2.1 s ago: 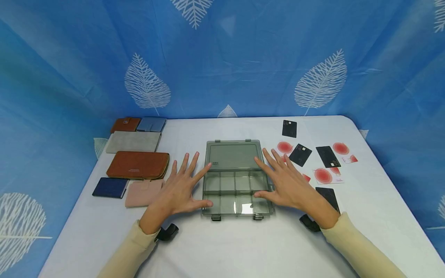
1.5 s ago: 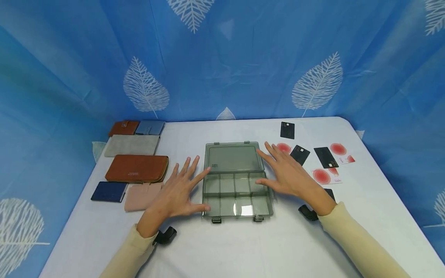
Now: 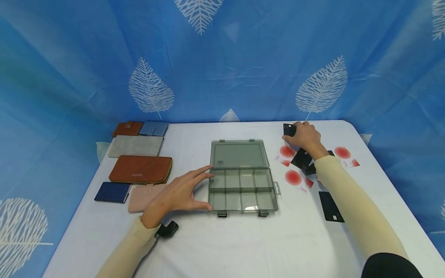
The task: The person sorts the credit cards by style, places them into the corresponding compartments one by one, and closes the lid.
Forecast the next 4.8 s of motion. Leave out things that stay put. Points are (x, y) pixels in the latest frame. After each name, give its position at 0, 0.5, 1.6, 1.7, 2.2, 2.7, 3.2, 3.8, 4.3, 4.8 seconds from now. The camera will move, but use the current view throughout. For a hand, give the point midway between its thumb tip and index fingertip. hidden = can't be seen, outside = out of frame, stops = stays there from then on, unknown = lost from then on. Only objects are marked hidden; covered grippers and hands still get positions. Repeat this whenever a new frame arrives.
black credit card: (290, 130) (295, 130) (282, 134) (275, 138) (244, 157) (233, 177) (228, 180) (225, 180) stops
right hand: (293, 131) (304, 133) (293, 132) (286, 135) (255, 154) (241, 172) (238, 177) (234, 178) (239, 175) (271, 155)

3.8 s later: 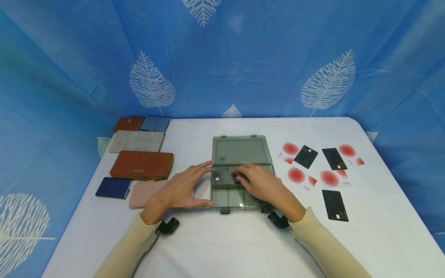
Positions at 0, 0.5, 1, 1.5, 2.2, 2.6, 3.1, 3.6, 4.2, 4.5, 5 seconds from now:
black credit card: (306, 156) (306, 156) (306, 156) (306, 159) (309, 159) (312, 162) (314, 161) (309, 156) (279, 152) (264, 158) (248, 167)
right hand: (236, 176) (241, 173) (274, 153) (301, 150) (313, 157) (319, 162) (321, 161) (319, 152) (289, 147) (274, 152) (257, 162)

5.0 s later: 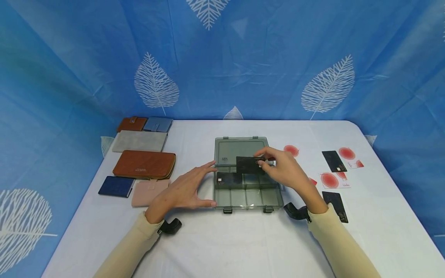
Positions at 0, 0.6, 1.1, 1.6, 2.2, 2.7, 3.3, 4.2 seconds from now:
black credit card: (250, 165) (240, 176) (234, 177) (230, 176) stops
red and white credit card: (311, 182) (311, 182) (311, 182) (311, 182) (311, 182) (311, 182) (311, 182) (303, 176)
right hand: (258, 161) (246, 172) (242, 174) (238, 176) (239, 177) (261, 162) (295, 170) (310, 184)

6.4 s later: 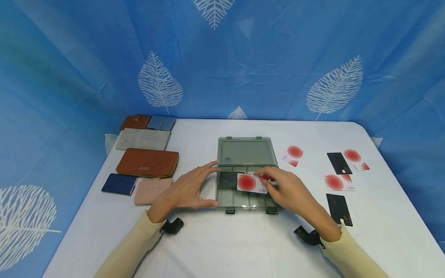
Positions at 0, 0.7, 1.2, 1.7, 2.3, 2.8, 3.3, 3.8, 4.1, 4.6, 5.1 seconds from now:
red and white credit card: (252, 183) (237, 199) stops
red and white credit card: (293, 156) (293, 156) (293, 156) (293, 156) (293, 156) (293, 156) (293, 156) (294, 155) (296, 156) (301, 159) (304, 159)
right hand: (262, 180) (244, 196) (243, 197) (243, 196) (243, 200) (259, 183) (285, 157) (291, 152) (297, 154) (310, 160) (313, 162)

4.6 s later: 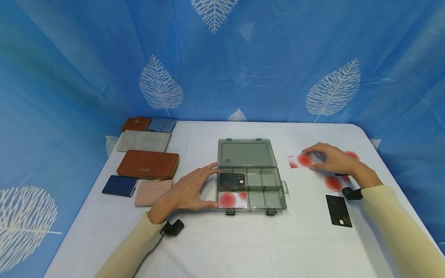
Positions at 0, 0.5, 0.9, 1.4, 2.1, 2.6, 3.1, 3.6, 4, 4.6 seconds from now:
red and white credit card: (300, 161) (303, 160) (303, 159) (292, 154) (264, 166) (248, 182) (236, 198) stops
right hand: (308, 162) (312, 163) (313, 156) (304, 151) (274, 163) (258, 178) (245, 194) (244, 198) (244, 198) (255, 188)

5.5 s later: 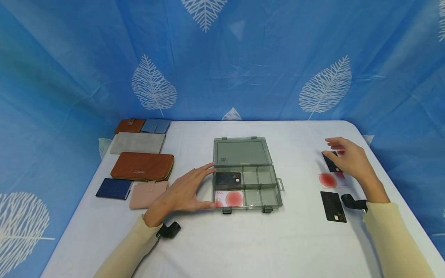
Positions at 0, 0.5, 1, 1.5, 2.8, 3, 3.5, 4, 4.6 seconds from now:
red and white credit card: (346, 156) (346, 156) (348, 157) (347, 155) (299, 151) (284, 155) (258, 165) (241, 184) (233, 198)
right hand: (328, 147) (347, 151) (359, 161) (362, 163) (312, 150) (297, 154) (270, 163) (253, 183) (243, 196)

